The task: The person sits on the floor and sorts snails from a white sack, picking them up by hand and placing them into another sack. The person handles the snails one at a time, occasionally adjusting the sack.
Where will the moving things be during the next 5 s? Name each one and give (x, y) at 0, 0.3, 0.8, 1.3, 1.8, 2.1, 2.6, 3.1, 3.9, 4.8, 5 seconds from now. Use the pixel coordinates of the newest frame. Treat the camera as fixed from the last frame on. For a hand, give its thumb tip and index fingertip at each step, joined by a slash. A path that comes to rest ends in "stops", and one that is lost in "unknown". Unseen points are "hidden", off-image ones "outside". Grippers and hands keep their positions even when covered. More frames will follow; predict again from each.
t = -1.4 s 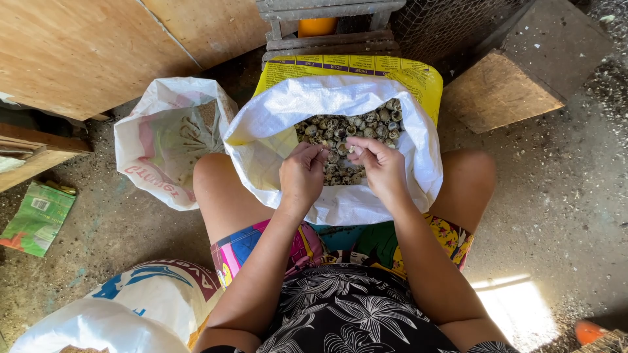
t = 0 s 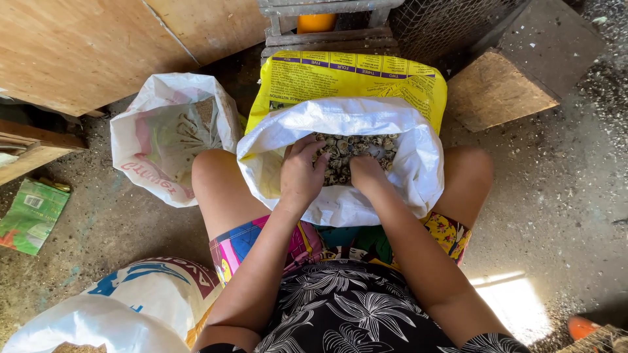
small speckled shell: hidden (347, 163) (336, 147) (342, 147) (339, 150) hidden hidden hidden hidden hidden hidden
left hand: (327, 154)/(323, 143) (328, 155)/(327, 146) (331, 151)/(329, 141) (346, 156)/(341, 137) (338, 147)/(334, 147) (328, 145)/(324, 152) (317, 143)/(321, 144) (333, 146)/(332, 143) (330, 149)/(329, 142) (334, 152)/(333, 137) (289, 94)/(288, 68)
right hand: (357, 173)/(355, 171) (349, 164)/(346, 157) (338, 151)/(337, 143) (342, 148)/(346, 145) (344, 146)/(339, 151) (350, 131)/(344, 133) (341, 143)/(340, 135) (333, 155)/(333, 139) (342, 144)/(337, 137) (351, 141)/(348, 135) (353, 144)/(348, 139)

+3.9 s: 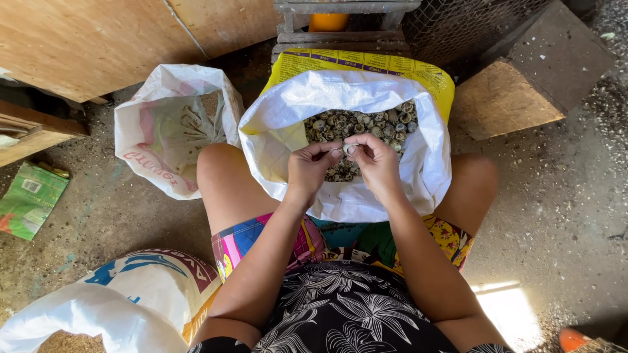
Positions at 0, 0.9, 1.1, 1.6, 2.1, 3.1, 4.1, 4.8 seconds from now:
small speckled shell: (347, 149) (361, 146) (360, 149) (354, 144) (350, 148) (341, 157) (349, 168) (338, 163)
left hand: (339, 150)/(339, 143) (344, 154)/(344, 139) (312, 94)/(311, 67) (347, 130)/(350, 84) (346, 169)/(346, 130) (345, 160)/(342, 153) (358, 166)/(358, 158) (346, 156)/(348, 159)
right hand: (351, 147)/(348, 139) (360, 144)/(357, 137) (362, 147)/(357, 142) (362, 137)/(353, 137) (365, 156)/(356, 141) (345, 159)/(343, 152) (346, 167)/(346, 160) (336, 169)/(335, 150)

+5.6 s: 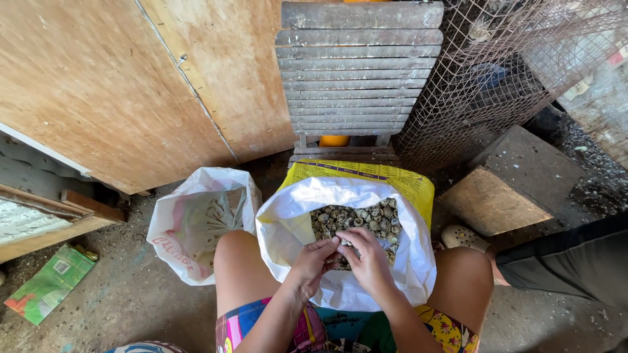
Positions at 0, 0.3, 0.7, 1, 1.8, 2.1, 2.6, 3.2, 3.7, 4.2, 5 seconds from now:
small speckled shell: hidden hidden hidden hidden hidden hidden hidden (344, 220) (338, 229) (349, 229) (345, 236)
left hand: (337, 239)/(343, 243) (341, 243)/(346, 245) (341, 243)/(344, 243) (337, 243)/(338, 239) (334, 243)/(335, 238) (334, 243)/(335, 237) (324, 237)/(311, 223) (317, 234)/(315, 222) (325, 228)/(330, 223) (325, 224)/(330, 223) (334, 227)/(336, 225)
right hand: (341, 247)/(339, 233) (345, 246)/(339, 235) (343, 246)/(341, 238) (343, 245)/(338, 236) (340, 250)/(339, 240) (342, 249)/(341, 241) (351, 250)/(336, 214) (337, 223)/(332, 218) (335, 235)/(333, 219) (346, 231)/(346, 219) (345, 230)/(343, 227)

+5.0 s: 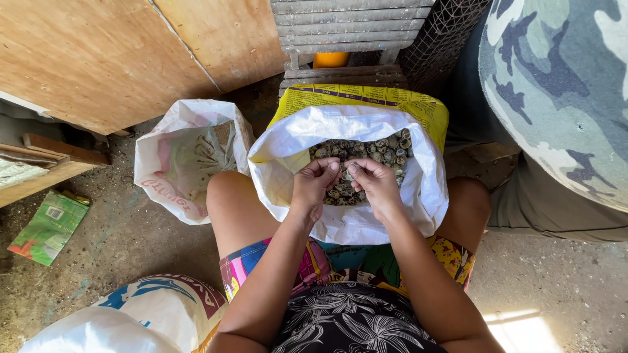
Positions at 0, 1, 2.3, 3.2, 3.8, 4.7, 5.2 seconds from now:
small speckled shell: (348, 172) (342, 167) (339, 171) (344, 172) (344, 170) (335, 176) (338, 176)
left hand: (336, 162)/(338, 159) (338, 162)/(337, 156) (333, 165)/(335, 166) (342, 171)/(342, 169) (339, 170)/(340, 164) (332, 171)/(337, 183) (335, 171)/(338, 185)
right hand: (349, 166)/(346, 162) (347, 165)/(345, 154) (340, 172)/(338, 162) (346, 167)/(347, 166) (344, 170)/(345, 164) (333, 178)/(336, 172) (341, 175)/(342, 177)

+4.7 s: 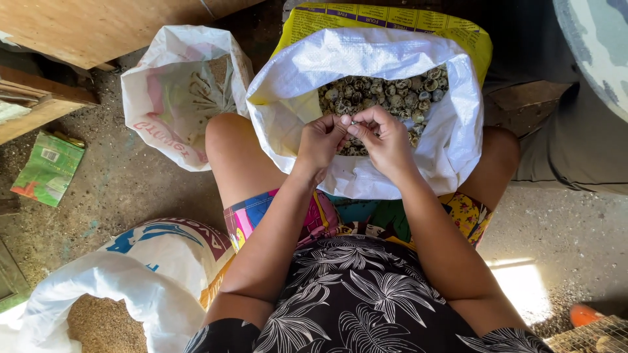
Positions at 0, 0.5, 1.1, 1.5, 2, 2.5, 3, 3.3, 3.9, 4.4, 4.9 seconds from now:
small speckled shell: (350, 122) (355, 122) (401, 102) (398, 106) (400, 115) hidden hidden hidden hidden hidden hidden
small speckled shell: hidden hidden hidden hidden hidden hidden hidden (367, 137) (374, 109) (372, 118) (375, 106)
left hand: (348, 116)/(352, 130) (351, 115)/(354, 132) (353, 107)/(357, 116) (362, 113)/(356, 107) (358, 103)/(356, 112) (348, 107)/(348, 88) (346, 108)/(346, 89) (346, 111)/(344, 93) (354, 117)/(364, 108) (354, 121)/(357, 112) (348, 118)/(354, 111)
right hand: (349, 124)/(353, 117) (358, 120)/(359, 123) (409, 99)/(408, 97) (397, 106)/(396, 95) (407, 97)/(394, 114) (371, 145)/(374, 123) (364, 157)/(359, 140) (363, 128)/(360, 120) (378, 103)/(366, 94) (384, 98)/(373, 101) (380, 102)/(373, 91)

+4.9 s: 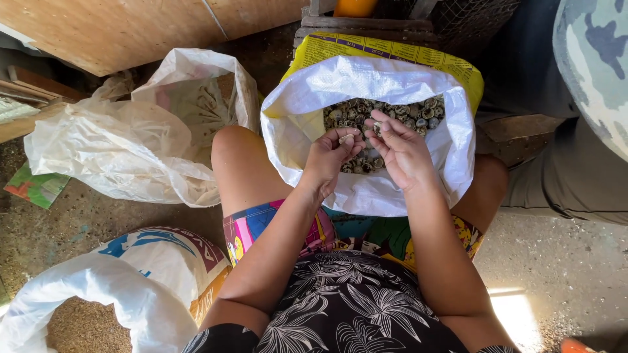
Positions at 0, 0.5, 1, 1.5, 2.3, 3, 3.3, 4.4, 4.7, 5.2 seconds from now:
small speckled shell: (377, 127) (374, 134) (374, 123) (378, 125) (358, 137) (357, 138) (358, 140) (378, 131) (378, 130) hidden
left hand: (351, 137)/(357, 131) (356, 135)/(364, 138) (349, 138)/(353, 122) (350, 133)/(353, 126) (352, 134)/(351, 130) (354, 138)/(350, 132) (356, 139)/(356, 132) (341, 131)/(344, 122) stops
right hand: (382, 123)/(376, 114) (378, 124)/(374, 125) (374, 129)/(371, 116) (383, 122)/(376, 123) (361, 133)/(360, 130) (359, 136)/(361, 137) (360, 136)/(360, 138) (378, 127)/(377, 118) (379, 129)/(382, 115) (372, 161)/(366, 141)

